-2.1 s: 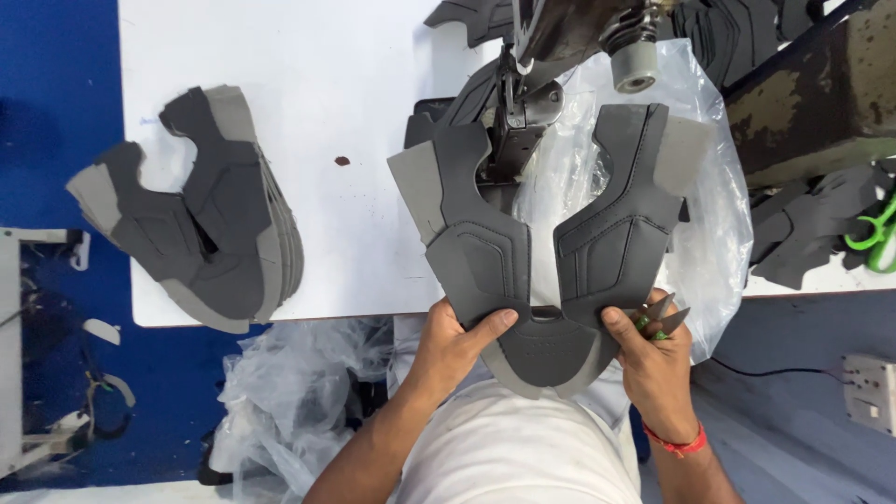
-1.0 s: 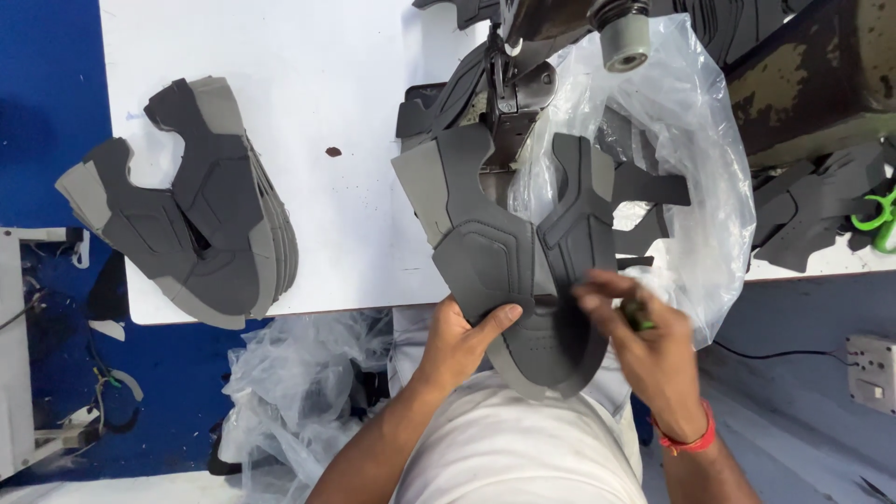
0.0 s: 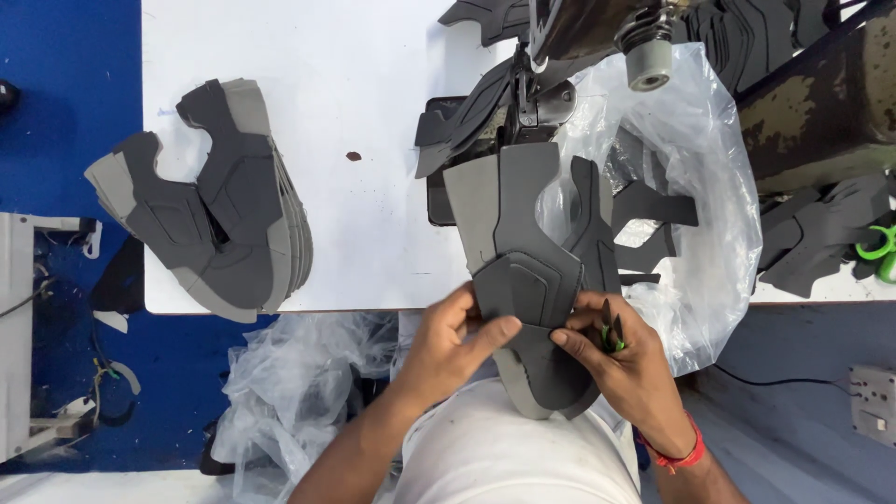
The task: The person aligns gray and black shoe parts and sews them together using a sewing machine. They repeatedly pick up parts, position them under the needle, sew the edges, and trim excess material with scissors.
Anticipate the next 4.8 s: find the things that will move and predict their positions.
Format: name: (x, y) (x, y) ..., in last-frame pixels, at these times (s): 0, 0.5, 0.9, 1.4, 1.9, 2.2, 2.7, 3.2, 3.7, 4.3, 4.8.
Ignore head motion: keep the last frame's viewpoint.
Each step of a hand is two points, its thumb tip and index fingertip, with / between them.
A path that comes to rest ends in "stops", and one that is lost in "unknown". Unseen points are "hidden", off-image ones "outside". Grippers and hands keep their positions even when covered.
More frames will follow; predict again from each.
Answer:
green-handled thread snips: (612, 332) (620, 324) (627, 323) (619, 314) (627, 254) (626, 224) (622, 191) (614, 153) (604, 150) (621, 172) (602, 164)
gray and black shoe upper: (539, 301) (546, 287) (545, 270) (538, 260) (543, 216) (543, 197) (536, 175) (535, 150) (513, 151) (497, 169) (503, 154)
left hand: (515, 328)/(515, 303) (504, 268)/(496, 275) (507, 229)/(496, 243) (503, 209)/(490, 225) (509, 153)/(501, 169) (506, 130)/(493, 150) (508, 143)/(505, 131) (503, 135)/(489, 98) (521, 86)/(542, 64) (510, 134)/(509, 67) (507, 132)/(524, 48)
right hand: (561, 337)/(572, 306) (569, 331)/(583, 292) (571, 326)/(593, 278) (562, 317)/(588, 270) (568, 264)/(594, 214) (567, 237)/(592, 187) (564, 207)/(589, 160) (563, 164)/(581, 153) (539, 151)/(560, 159) (568, 156)/(587, 158) (563, 147)/(573, 119)

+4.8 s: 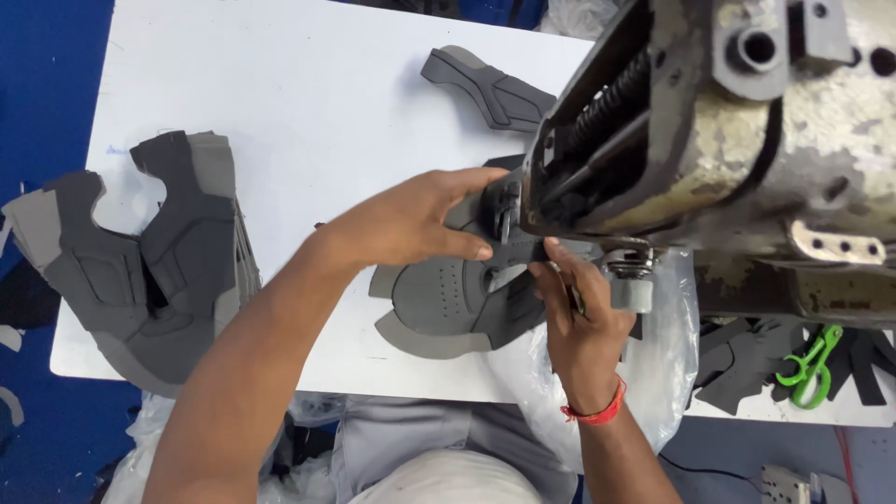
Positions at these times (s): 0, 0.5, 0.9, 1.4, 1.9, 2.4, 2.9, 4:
green-handled thread snips: (575, 298) (521, 372) (613, 352) (616, 333) (613, 298) hidden hidden (352, 248)
gray and black shoe upper: (483, 273) (490, 259) (496, 269) (494, 257) (506, 254) (510, 242) (497, 239) (517, 262)
gray and black shoe upper: (497, 95) (497, 95) (497, 95) (497, 95) (497, 95) (497, 95) (497, 95) (331, 139)
left hand: (490, 261)/(515, 177) (492, 233)/(516, 165) (490, 227)/(483, 150) (488, 206)/(494, 171) (487, 237)/(492, 202) (485, 219)/(483, 184) (432, 226)/(430, 208) (246, 265)/(194, 182)
right hand: (541, 272)/(553, 250) (531, 349)/(500, 356) (569, 325)/(583, 328) (562, 304)/(585, 328) (559, 284)/(562, 281) (567, 244)/(582, 228) (578, 232)/(580, 230) (312, 260)/(353, 217)

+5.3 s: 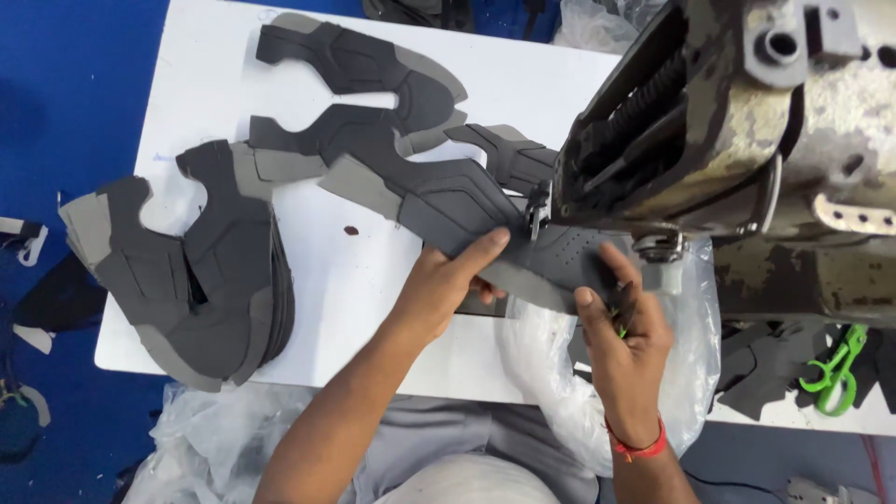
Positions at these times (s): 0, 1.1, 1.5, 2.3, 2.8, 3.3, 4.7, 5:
green-handled thread snips: (620, 323) (649, 318) (694, 392) (623, 358) (665, 346) (631, 347) (610, 394) (625, 382)
gray and black shoe upper: (525, 245) (474, 184) (513, 226) stops
black shoe overlay piece: hidden hidden hidden hidden hidden hidden (594, 380) (734, 391)
left hand: (492, 235)/(508, 264) (511, 205)/(515, 234) (489, 337)/(474, 345) (499, 372)/(485, 376) (500, 369)/(488, 373) (502, 369)/(488, 373) (558, 351)/(574, 323) (556, 347)/(572, 320)
right hand: (584, 293)/(601, 259) (621, 303)/(614, 295) (663, 376)/(665, 363) (600, 375)/(616, 334) (663, 354)/(669, 337) (631, 352)/(640, 343) (602, 407)/(615, 388) (704, 395)/(712, 392)

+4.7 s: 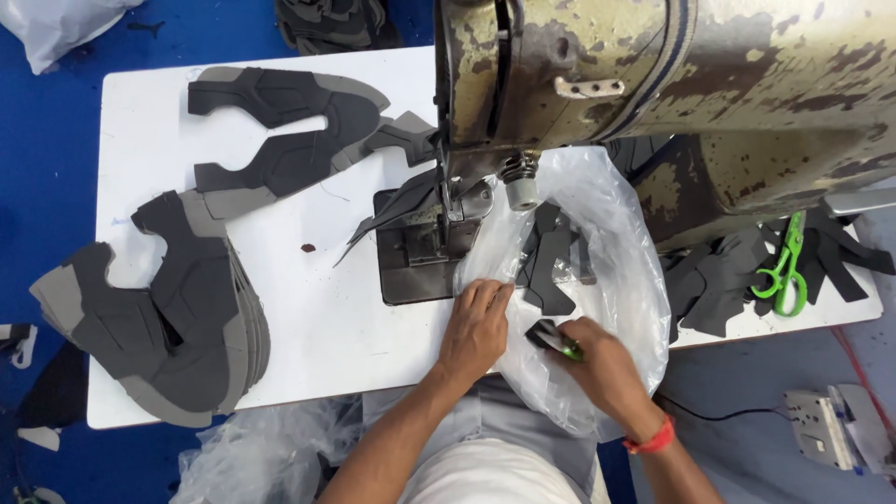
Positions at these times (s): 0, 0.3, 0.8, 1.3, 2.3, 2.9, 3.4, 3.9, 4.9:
green-handled thread snips: (560, 343) (571, 328) (589, 304) (593, 295) (632, 309) (489, 419) (654, 364) (631, 367) (535, 382)
gray and black shoe upper: (182, 361) (182, 361) (182, 361) (182, 361) (157, 356) (263, 454) (507, 413) (511, 412) (494, 400)
black shoe overlay piece: (543, 333) (633, 298) (556, 262) (575, 252) (601, 276) (458, 419) hidden hidden (473, 343)
left hand: (503, 313)/(510, 284) (500, 311)/(508, 281) (501, 309)/(507, 283) (269, 328)/(254, 313) (101, 316)/(86, 317) (193, 463)/(181, 426) (441, 394)/(446, 369) (458, 368)/(456, 339) (446, 382)/(451, 384)
right hand: (556, 357)/(563, 336) (613, 310)/(613, 303) (570, 298)/(583, 287) (568, 296)/(588, 284) (601, 306)/(614, 298) (468, 439)/(461, 406) (611, 355)/(619, 358) (591, 360)/(591, 345) (504, 383)/(500, 370)

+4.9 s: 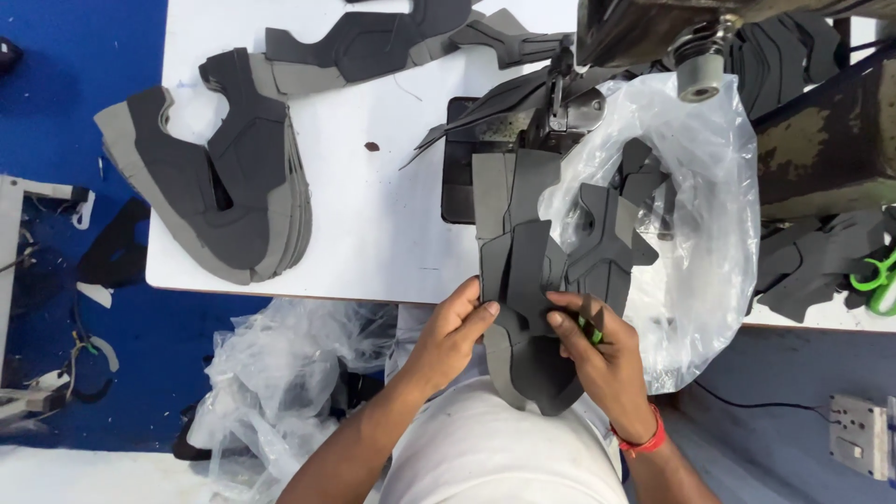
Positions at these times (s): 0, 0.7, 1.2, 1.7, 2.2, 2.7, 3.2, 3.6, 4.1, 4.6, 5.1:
green-handled thread snips: (591, 323) (726, 312) (717, 294) (670, 277) (676, 278) (678, 272) (674, 273) (664, 290) (705, 350) (762, 364) (594, 346)
gray and black shoe upper: (539, 336) (542, 331) (349, 363) outside (377, 19) stops
gray and black shoe upper: (231, 224) (231, 224) (231, 224) (231, 224) (231, 224) (219, 229) (215, 221) (55, 330) (538, 361) (563, 360) (560, 361)
black shoe overlay piece: (529, 273) (673, 252) (674, 237) (639, 232) (642, 228) (642, 225) (638, 231) (619, 237) (663, 262) (716, 291) (532, 296)
left hand: (495, 307)/(500, 310) (507, 312)/(508, 282) (274, 354)/(257, 321) (244, 28)/(209, 40) (215, 193)/(153, 197) (229, 204)/(137, 211) (213, 189)/(154, 192) (92, 237)/(62, 199) (470, 328)/(468, 277) (526, 308)/(532, 297) (513, 311)/(529, 321)
right hand: (557, 319)/(554, 306) (686, 293)/(683, 278) (682, 279)/(682, 266) (643, 271)/(647, 259) (646, 268)/(649, 255) (648, 266)/(652, 258) (646, 266)/(650, 257) (631, 279)/(628, 267) (659, 343)/(665, 335) (710, 346)/(718, 319) (556, 344)/(554, 320)

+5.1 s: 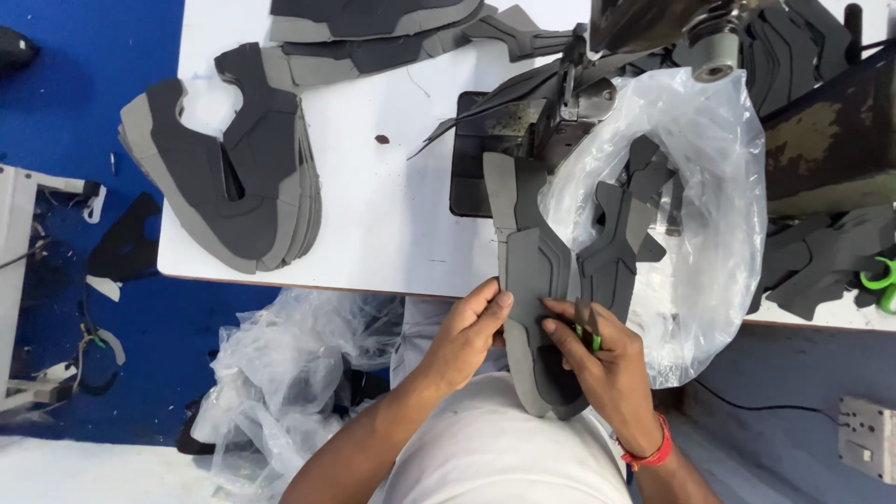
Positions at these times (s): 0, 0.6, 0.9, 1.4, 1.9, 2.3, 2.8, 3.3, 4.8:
green-handled thread snips: (588, 329) (579, 329) (614, 303) (598, 310) (597, 313) (598, 324) (655, 317) (665, 324) (607, 309)
black shoe overlay piece: (526, 280) (519, 274) (500, 282) (495, 273) (502, 276) (496, 278) (480, 267) (478, 260) (500, 272)
left hand: (508, 294)/(523, 305) (528, 319)/(530, 294) (515, 319)/(516, 285) (510, 307)/(509, 293) (517, 311)/(515, 292) (531, 325)/(534, 307) (521, 311)/(522, 295) (520, 300)/(518, 287) (534, 309)/(533, 291)
right hand: (550, 327)/(548, 304) (546, 327)/(545, 304) (585, 303)/(577, 278) (575, 318)/(564, 280) (555, 321)/(565, 284) (557, 331)/(570, 293) (620, 314)/(622, 291) (608, 318)/(621, 298) (568, 311)/(569, 286)

